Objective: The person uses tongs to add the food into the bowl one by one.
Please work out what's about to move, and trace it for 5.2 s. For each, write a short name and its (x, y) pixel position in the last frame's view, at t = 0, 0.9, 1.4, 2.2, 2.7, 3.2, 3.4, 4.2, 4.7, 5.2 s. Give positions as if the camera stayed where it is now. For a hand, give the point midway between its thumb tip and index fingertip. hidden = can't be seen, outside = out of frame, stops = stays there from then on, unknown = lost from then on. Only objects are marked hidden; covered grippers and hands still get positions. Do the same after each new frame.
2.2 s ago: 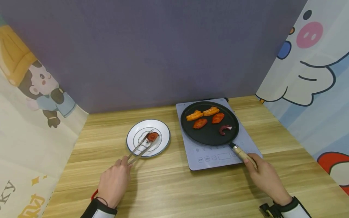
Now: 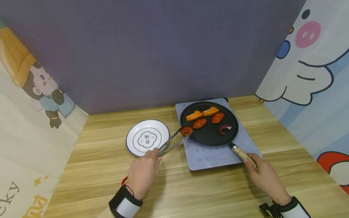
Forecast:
metal tongs with red handle: (171, 144) (185, 144) (192, 142) (193, 141) (193, 142) (193, 142) (194, 141) (185, 142) (171, 146) (160, 147)
round reddish-brown food piece: (187, 131) (202, 132) (208, 132) stops
left hand: (160, 157) (175, 155) (181, 153) (182, 153) (182, 153) (184, 151) (184, 150) (174, 151) (162, 158) (152, 159)

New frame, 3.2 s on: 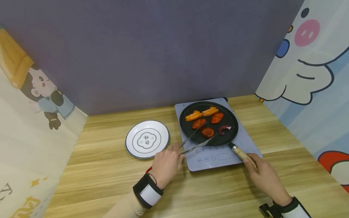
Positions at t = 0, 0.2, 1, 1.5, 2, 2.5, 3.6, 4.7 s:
metal tongs with red handle: (193, 142) (193, 142) (184, 143) (170, 146) (159, 148) (148, 150) (134, 153) (123, 155)
left hand: (183, 152) (183, 151) (173, 151) (161, 159) (151, 160) (140, 162) (123, 167) (111, 169)

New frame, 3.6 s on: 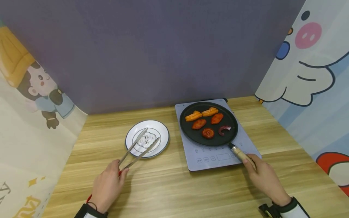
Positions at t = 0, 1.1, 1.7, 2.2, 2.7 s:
metal tongs with red handle: (134, 153) (123, 155) stops
left hand: (124, 167) (111, 169) (111, 171) stops

